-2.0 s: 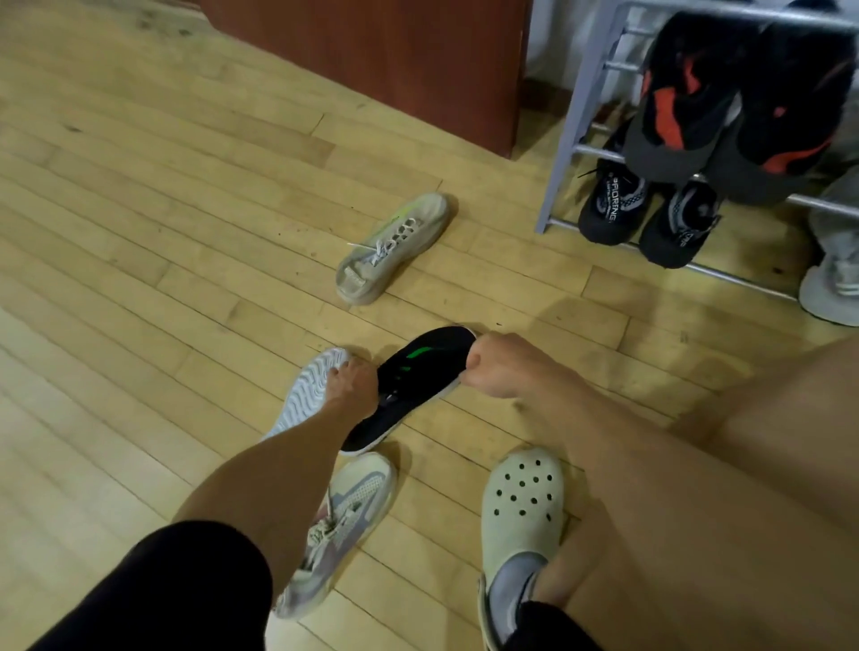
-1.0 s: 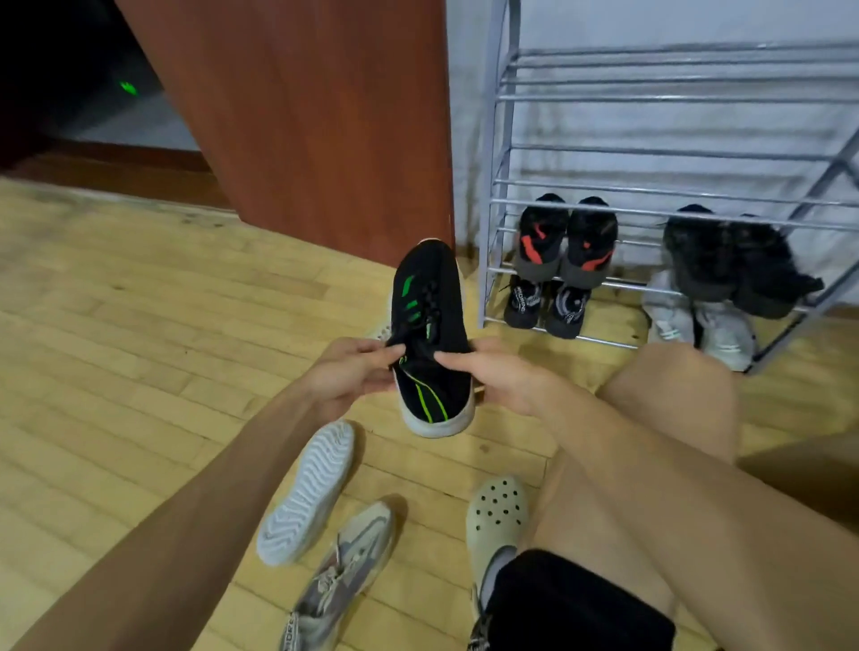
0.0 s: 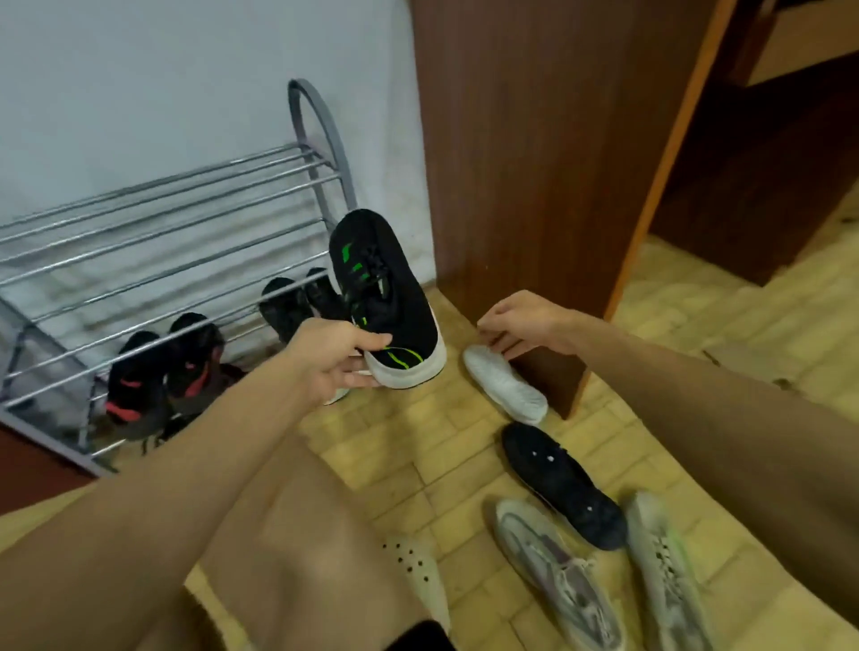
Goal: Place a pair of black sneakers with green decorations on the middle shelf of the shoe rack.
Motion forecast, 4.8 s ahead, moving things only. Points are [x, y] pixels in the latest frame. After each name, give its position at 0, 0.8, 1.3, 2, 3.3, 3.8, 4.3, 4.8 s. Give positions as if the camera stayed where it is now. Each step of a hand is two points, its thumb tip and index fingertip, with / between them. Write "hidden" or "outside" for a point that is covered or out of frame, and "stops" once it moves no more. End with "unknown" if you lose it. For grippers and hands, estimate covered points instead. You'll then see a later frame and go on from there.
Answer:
black sneaker with green decorations: [387, 299] [488, 472] [457, 488] [432, 491] [246, 268] [253, 256] stops
black sneaker with green decorations: [564, 486] [557, 479] [509, 510] [506, 519] [309, 249] [302, 242] stops
left hand: [393, 350]/[388, 339] [486, 511]/[481, 493] [461, 528]/[453, 513] [434, 527]/[426, 521] [251, 293]/[247, 290] [254, 268]/[254, 276] [274, 298]/[245, 293] [489, 448]/[488, 449]
right hand: [479, 324]/[479, 333] [594, 523]/[612, 501] [526, 562]/[530, 545] [550, 568]/[556, 556] [340, 273]/[345, 270] [323, 255]/[330, 256] [381, 308]/[383, 309] [529, 456]/[530, 457]

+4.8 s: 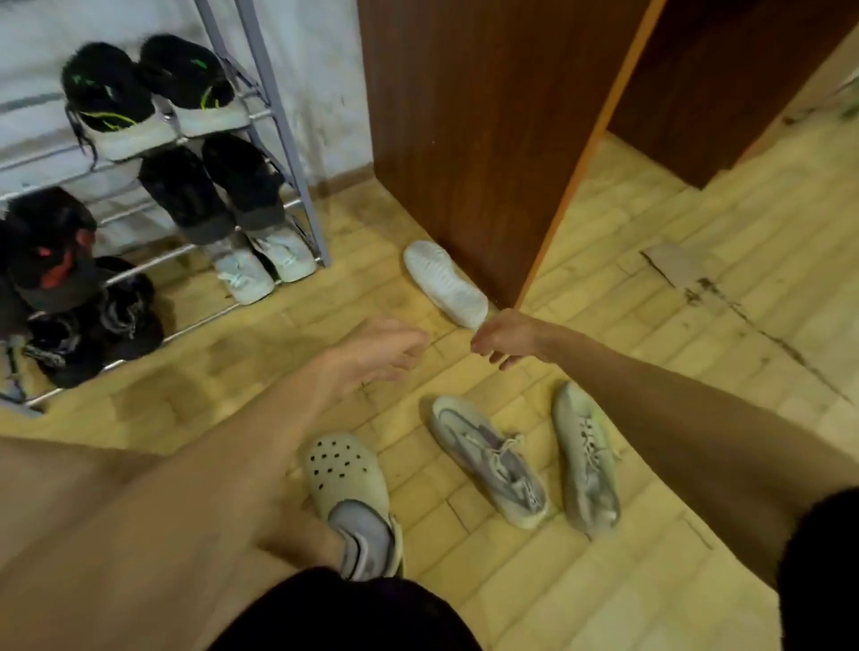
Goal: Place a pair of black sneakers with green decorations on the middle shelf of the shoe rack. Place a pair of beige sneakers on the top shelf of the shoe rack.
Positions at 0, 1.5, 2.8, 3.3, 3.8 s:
beige sneaker with gray and pink panels: [489, 460] [243, 225] outside outside outside
left hand: [432, 338]/[430, 340] [256, 267]/[251, 253] outside outside outside
right hand: [472, 348]/[473, 350] [287, 300]/[281, 278] outside outside outside

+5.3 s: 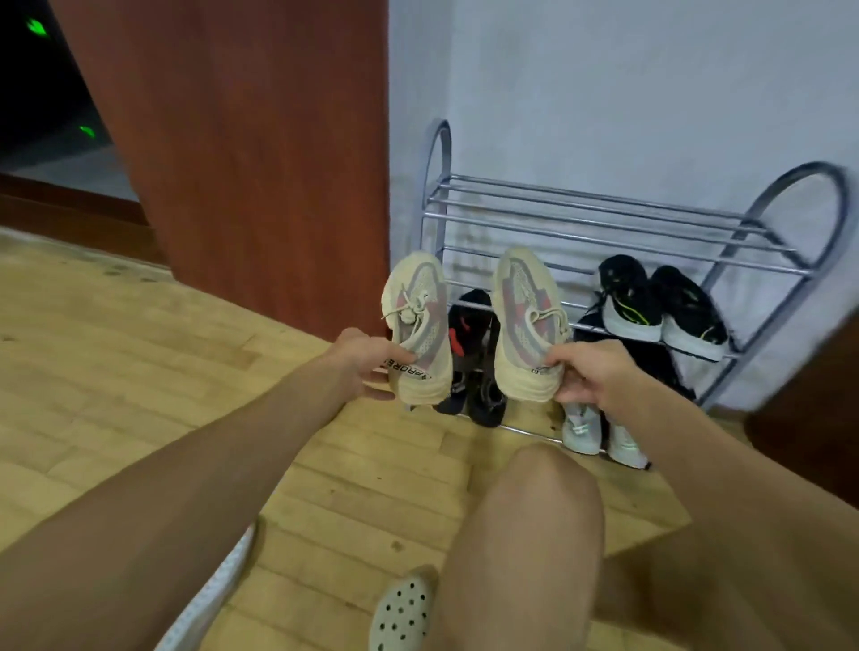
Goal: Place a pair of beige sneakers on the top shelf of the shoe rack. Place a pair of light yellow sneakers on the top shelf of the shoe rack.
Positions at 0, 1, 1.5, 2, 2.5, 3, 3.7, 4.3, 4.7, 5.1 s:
beige sneaker with gray and pink panels: [529, 323] [531, 278] stops
beige sneaker with gray and pink panels: [417, 328] [482, 275] stops
light yellow sneaker: [304, 419] [304, 419] [304, 419] [304, 419] [304, 419] [306, 425] [372, 373] [544, 295] [832, 415] outside
left hand: [421, 364]/[407, 359] [479, 276]/[473, 282] [436, 294]/[434, 301] [266, 427]/[265, 433] [249, 447]/[240, 444] [283, 442]/[271, 453] [357, 416]/[355, 415] [550, 364]/[539, 355] [840, 495]/[816, 485] outside
right hand: [538, 367]/[546, 365] [534, 287]/[543, 294] [501, 313]/[505, 321] [335, 433]/[347, 434] [336, 448]/[334, 451] [364, 468]/[361, 465] [371, 402]/[391, 412] [575, 375]/[582, 368] outside outside

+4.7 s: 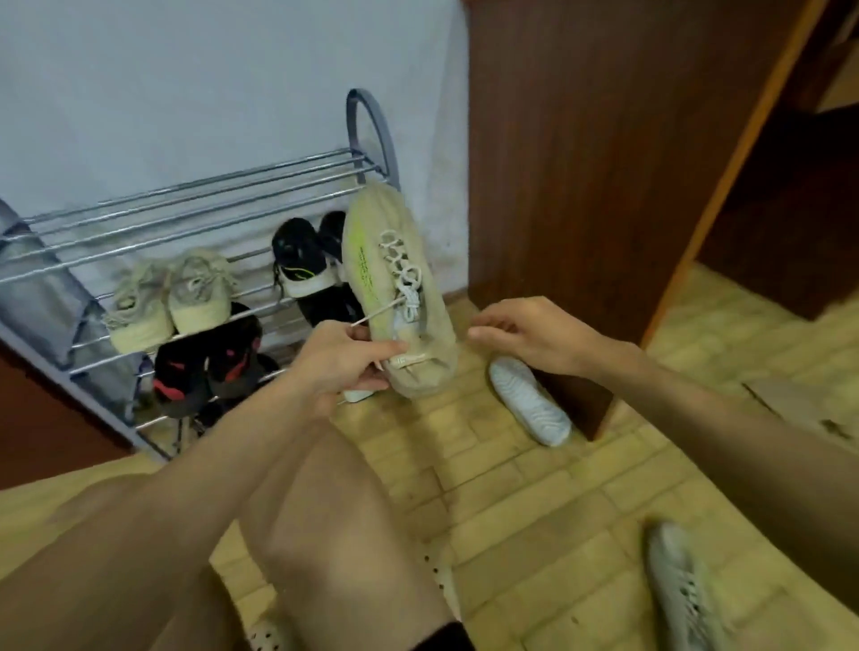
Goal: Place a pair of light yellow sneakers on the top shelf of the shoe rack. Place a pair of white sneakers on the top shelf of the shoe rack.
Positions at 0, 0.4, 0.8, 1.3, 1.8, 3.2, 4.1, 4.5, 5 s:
light yellow sneaker: [399, 290] [547, 439] [576, 524] [566, 526] [485, 437] [284, 189] [292, 180] stops
light yellow sneaker: [682, 591] [682, 591] [682, 591] [696, 632] [564, 481] [329, 160] [336, 169] stops
left hand: [410, 347]/[399, 349] [563, 500]/[543, 481] [584, 588]/[564, 564] [568, 585]/[559, 562] [488, 492]/[479, 479] [260, 172]/[260, 187] [417, 269]/[415, 293] [473, 386]/[467, 393] [446, 433]/[441, 433]
right hand: [467, 334]/[470, 333] [647, 523]/[647, 515] outside/[715, 635] outside [572, 523]/[589, 499] [339, 160]/[350, 168] [474, 300]/[479, 310] [534, 400]/[544, 392] [530, 431]/[552, 415]

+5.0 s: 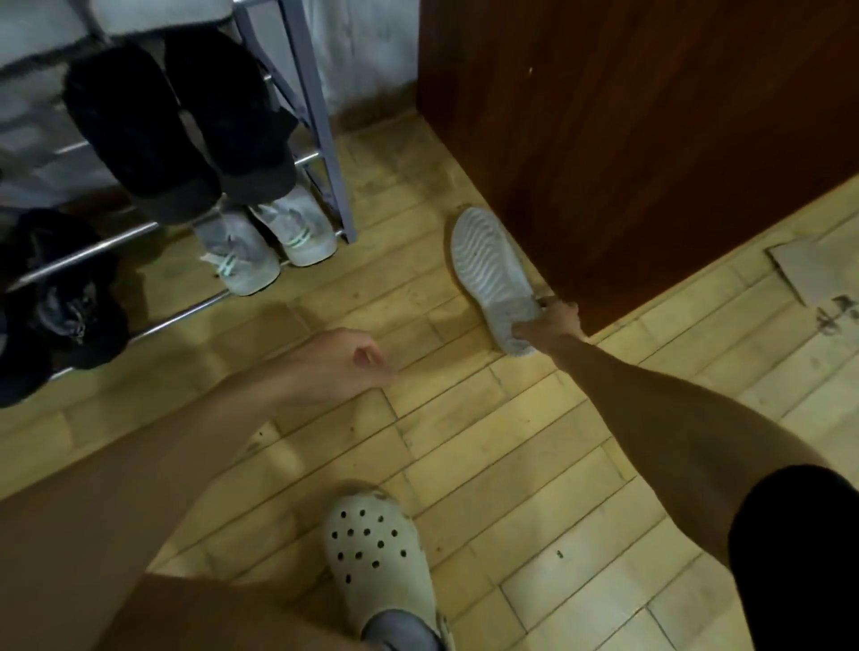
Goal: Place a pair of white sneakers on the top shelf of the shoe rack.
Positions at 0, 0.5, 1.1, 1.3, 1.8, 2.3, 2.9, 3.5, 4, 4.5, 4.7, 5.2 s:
white sneaker: [494, 279] [435, 315] [384, 307] [311, 255] hidden outside outside outside outside outside outside hidden
left hand: [402, 375]/[391, 369] [392, 383]/[389, 382] [353, 365]/[340, 366] [280, 358]/[249, 334] unknown
right hand: [514, 331]/[542, 304] [457, 345]/[477, 314] [382, 400]/[393, 380] [317, 415]/[335, 358] unknown

